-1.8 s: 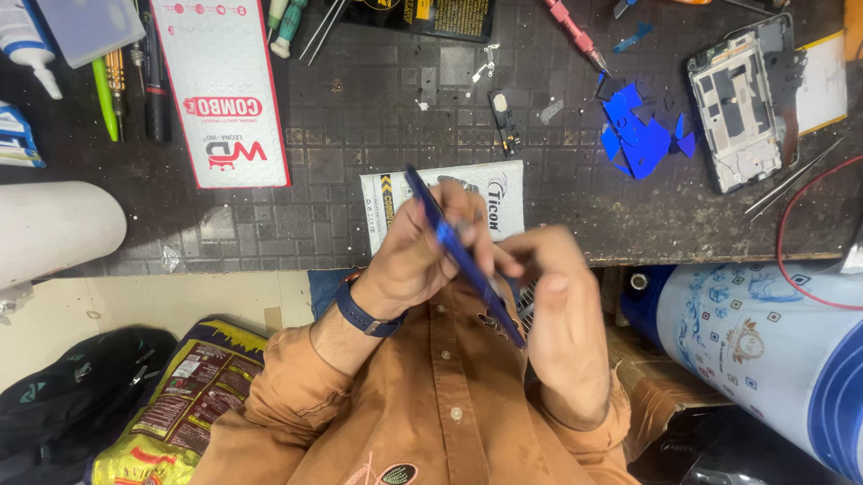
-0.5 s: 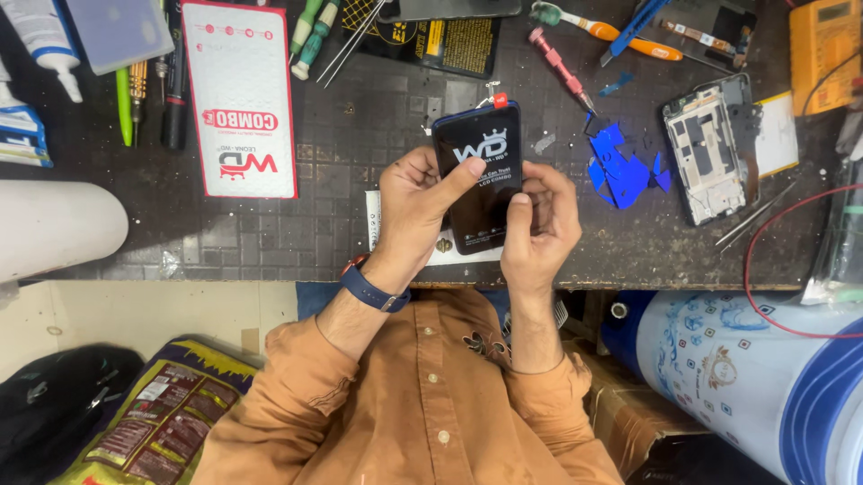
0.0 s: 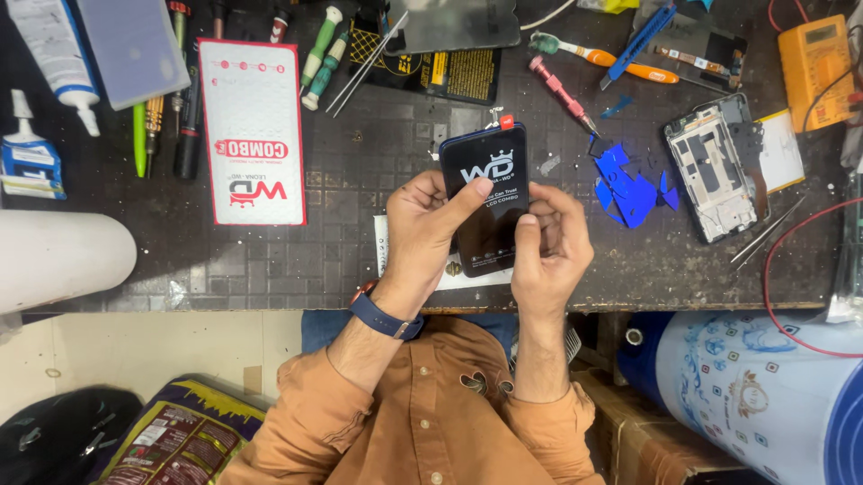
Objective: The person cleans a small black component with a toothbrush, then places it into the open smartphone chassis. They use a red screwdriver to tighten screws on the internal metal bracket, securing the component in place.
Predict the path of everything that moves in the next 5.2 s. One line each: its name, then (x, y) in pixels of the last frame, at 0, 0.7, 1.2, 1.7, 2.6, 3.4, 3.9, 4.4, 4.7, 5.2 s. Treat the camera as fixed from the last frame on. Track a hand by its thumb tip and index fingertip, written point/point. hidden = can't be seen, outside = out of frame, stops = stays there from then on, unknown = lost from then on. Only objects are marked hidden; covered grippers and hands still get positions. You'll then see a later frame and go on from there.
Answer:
blue smartphone with open back: (488, 199) (484, 205) (485, 206) (485, 208) (484, 206) (477, 204) (481, 218) (462, 247) (455, 242) (454, 242)
left hand: (481, 185)/(471, 194) (480, 188)/(474, 196) (480, 188)/(477, 194) (481, 189)/(476, 195) (463, 178)/(473, 179) (458, 182)/(469, 180) (439, 195)/(450, 161) (402, 267)/(369, 224) (423, 300)/(377, 209) (412, 294)/(407, 218)
right hand: (527, 215)/(537, 185) (526, 221)/(535, 193) (528, 223)/(536, 191) (526, 224)/(535, 193) (527, 223)/(546, 194) (503, 229)/(521, 209) (504, 243)/(525, 234) (488, 275)/(477, 268) (482, 275)/(469, 263) (472, 279)/(468, 269)

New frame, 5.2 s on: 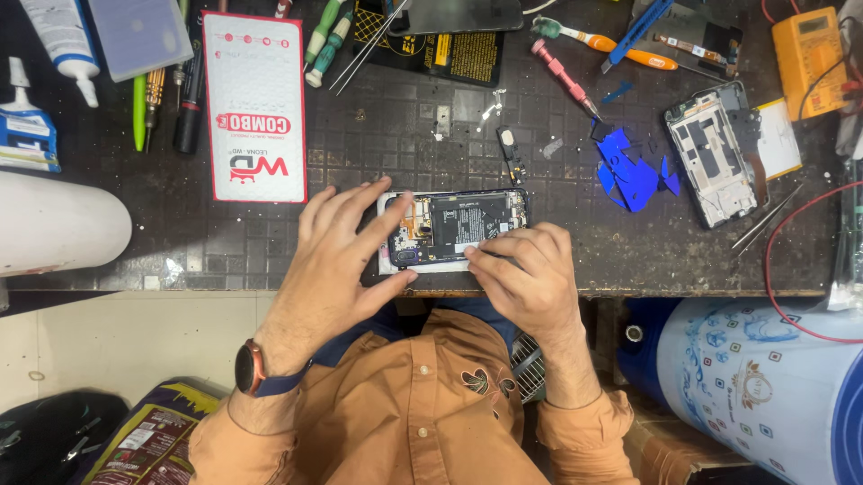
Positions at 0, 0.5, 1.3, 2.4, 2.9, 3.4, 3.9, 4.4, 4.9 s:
small black speaker component: (511, 154) (511, 154) (511, 154) (555, 144) (585, 154) (568, 172) (509, 243) (509, 261) (517, 256)
left hand: (413, 278)/(409, 198) (410, 269)/(419, 212) (411, 268)/(394, 186) (407, 267)/(391, 189) (409, 264)/(392, 186) (402, 264)/(385, 181) (445, 246)/(444, 214) (491, 261)/(494, 242) (492, 249)/(500, 236)
right hand: (474, 264)/(471, 253) (473, 259)/(470, 250) (544, 181)/(545, 168) (558, 135)/(554, 119) (591, 149)/(602, 121) (589, 168)/(593, 154) (494, 266)/(509, 277) (492, 277)/(518, 277) (507, 275)/(529, 265)

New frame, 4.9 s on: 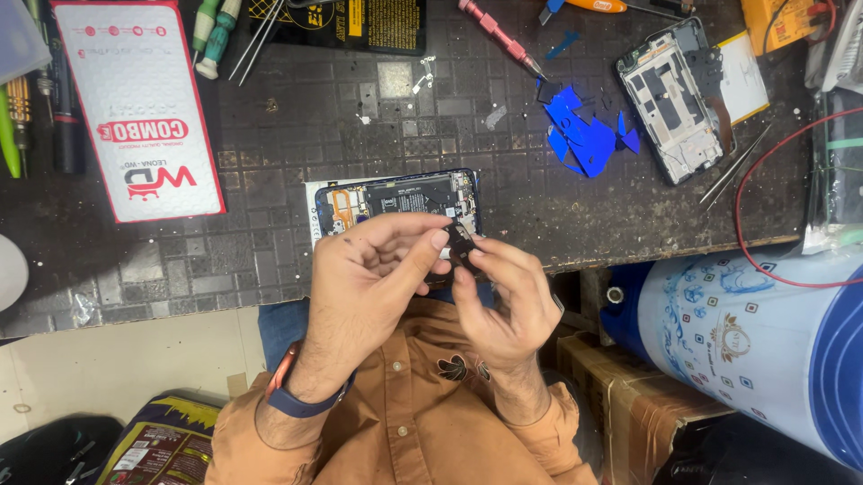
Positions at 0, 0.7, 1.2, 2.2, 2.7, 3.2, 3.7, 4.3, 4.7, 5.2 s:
blue smartphone with open back: (399, 205) (417, 211) (420, 211) (417, 209) (414, 210) (419, 212) (414, 215) (400, 208) (389, 199) (389, 199)
small black speaker component: (460, 245) (474, 202) (470, 197) (471, 202) (470, 203) (494, 207) (521, 204) (467, 215) (454, 245) (456, 251)
flat white Ticon packet: (391, 213) (391, 213) (391, 213) (391, 213) (391, 213) (391, 213) (409, 213) (398, 202) (387, 198) (387, 198)
left hand: (436, 238)/(445, 221) (451, 222)/(435, 153) (451, 250)/(428, 162) (423, 258)/(414, 161) (418, 257)/(412, 168) (420, 254)/(419, 164) (418, 278)/(419, 171) (348, 231)/(402, 185) (408, 263)/(413, 209) (430, 280)/(425, 254)
right hand: (459, 262)/(480, 250) (475, 229)/(489, 209) (468, 218)/(480, 201) (468, 224)/(486, 192) (474, 220)/(491, 207) (494, 222)/(495, 181) (527, 211)/(503, 169) (482, 220)/(487, 203) (459, 249)/(455, 236) (465, 245)/(462, 226)

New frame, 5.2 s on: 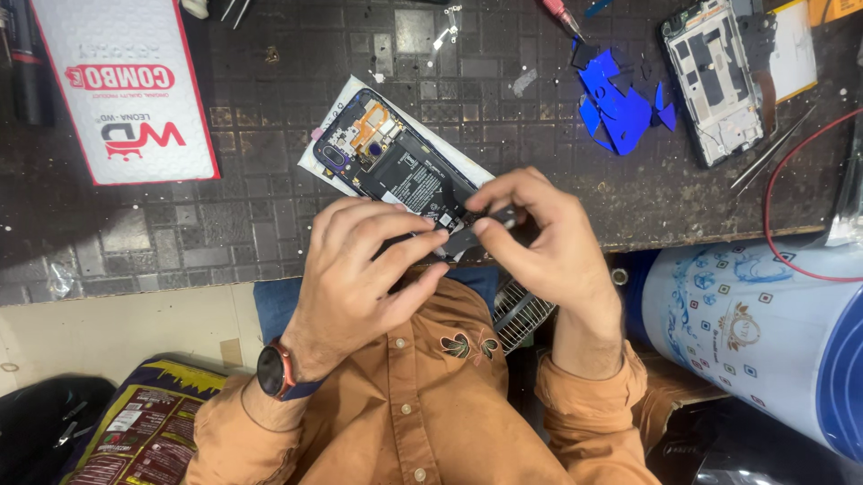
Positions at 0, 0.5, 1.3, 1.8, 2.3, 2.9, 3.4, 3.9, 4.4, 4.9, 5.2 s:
small black speaker component: (472, 234) (496, 292) (384, 233) (384, 241) (397, 236) (410, 254) (409, 261) (403, 259) (428, 283) (435, 286) (433, 277)
orange and white toothbrush: hidden hidden outside outside (551, 45) (482, 250) (492, 257) (478, 299) (477, 283) stops
left hand: (442, 264)/(439, 238) (484, 304)/(476, 266) (355, 227)/(380, 225) (358, 227)/(396, 200) (371, 223)/(403, 187) (389, 235)/(419, 205) (394, 246)/(422, 216) (380, 242)/(410, 211) (406, 257)/(433, 227) (414, 263)/(439, 232) (414, 258)/(435, 228)
right hand: (481, 227)/(479, 205) (504, 246)/(490, 223) (587, 12)/outside outside unknown

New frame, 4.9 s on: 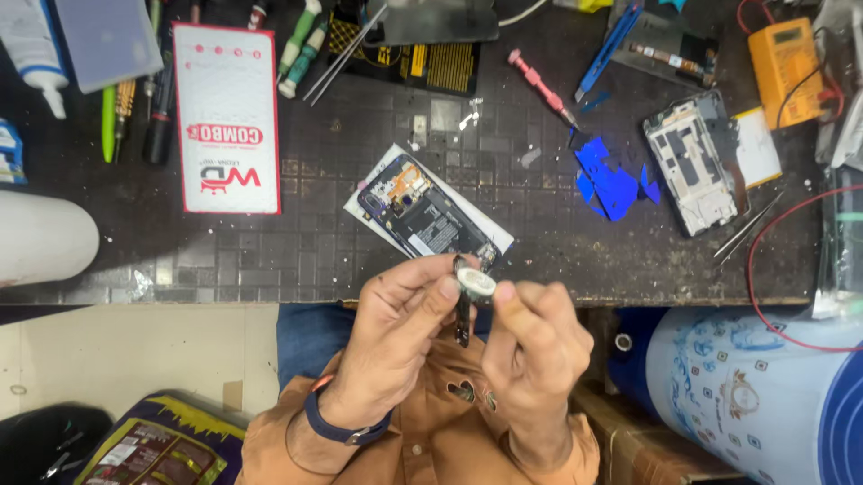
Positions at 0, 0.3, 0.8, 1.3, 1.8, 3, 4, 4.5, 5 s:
small black speaker component: (462, 303) (459, 299) (459, 286) (462, 298) (459, 308) (454, 305) (461, 312) (474, 336) (476, 343)
orange and white toothbrush: (500, 292) (500, 292) (534, 288) (494, 294) (501, 306) (497, 307) (499, 312) (559, 324) (524, 306)
left hand: (447, 282)/(467, 261) (445, 281)/(462, 260) (447, 269)/(469, 258) (453, 276)/(476, 264) (449, 285)/(478, 270) (447, 288)/(469, 269) (453, 290)/(472, 269) (462, 307)/(487, 293) (467, 318)/(493, 302)
right hand: (497, 293)/(497, 285) (500, 299)/(496, 288) (524, 297)/(534, 286) (501, 295)/(498, 288) (497, 300)/(505, 297) (501, 302)/(502, 296) (503, 315)/(515, 308) (542, 329)/(582, 325) (534, 297)/(553, 301)

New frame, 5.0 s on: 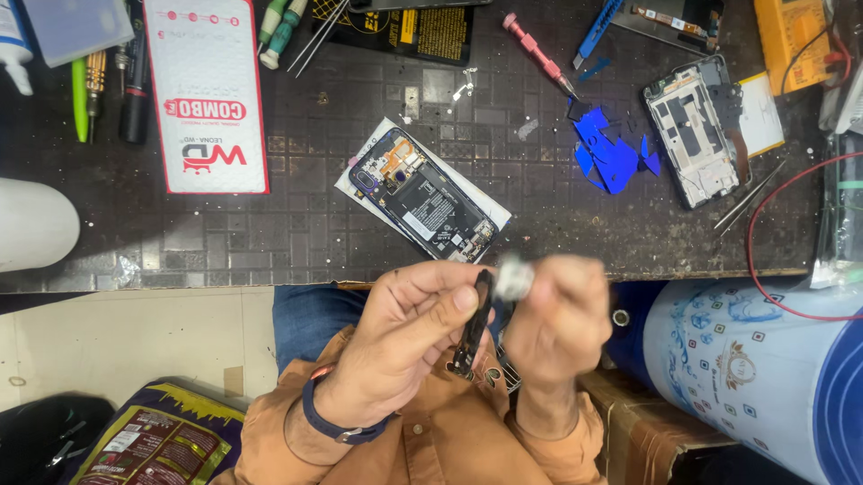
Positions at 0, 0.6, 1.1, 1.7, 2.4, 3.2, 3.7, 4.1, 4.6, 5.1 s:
small black speaker component: (473, 325) (491, 298) (488, 296) (482, 298) (447, 282) (462, 284) (461, 279) (458, 269) (483, 309) (474, 295)
orange and white toothbrush: (522, 286) (564, 313) (553, 283) (585, 280) (708, 358) (530, 290) (552, 289) (557, 303) (518, 306) (505, 303)
left hand: (463, 300)/(490, 283) (483, 297)/(493, 267) (482, 290)/(488, 262) (472, 285)/(485, 261) (433, 257)/(465, 245) (451, 271)/(455, 245) (446, 264)/(449, 245) (439, 255)/(453, 231) (467, 283)/(485, 268) (465, 277)/(483, 261)
right hand: (532, 277)/(552, 280) (513, 291)/(520, 289) (517, 277)/(509, 283) (561, 272)/(542, 277) (771, 366)/(702, 369) (518, 295)/(543, 262) (527, 286)/(568, 271) (560, 307)/(567, 284) (506, 301)/(504, 296) (501, 298)/(502, 297)

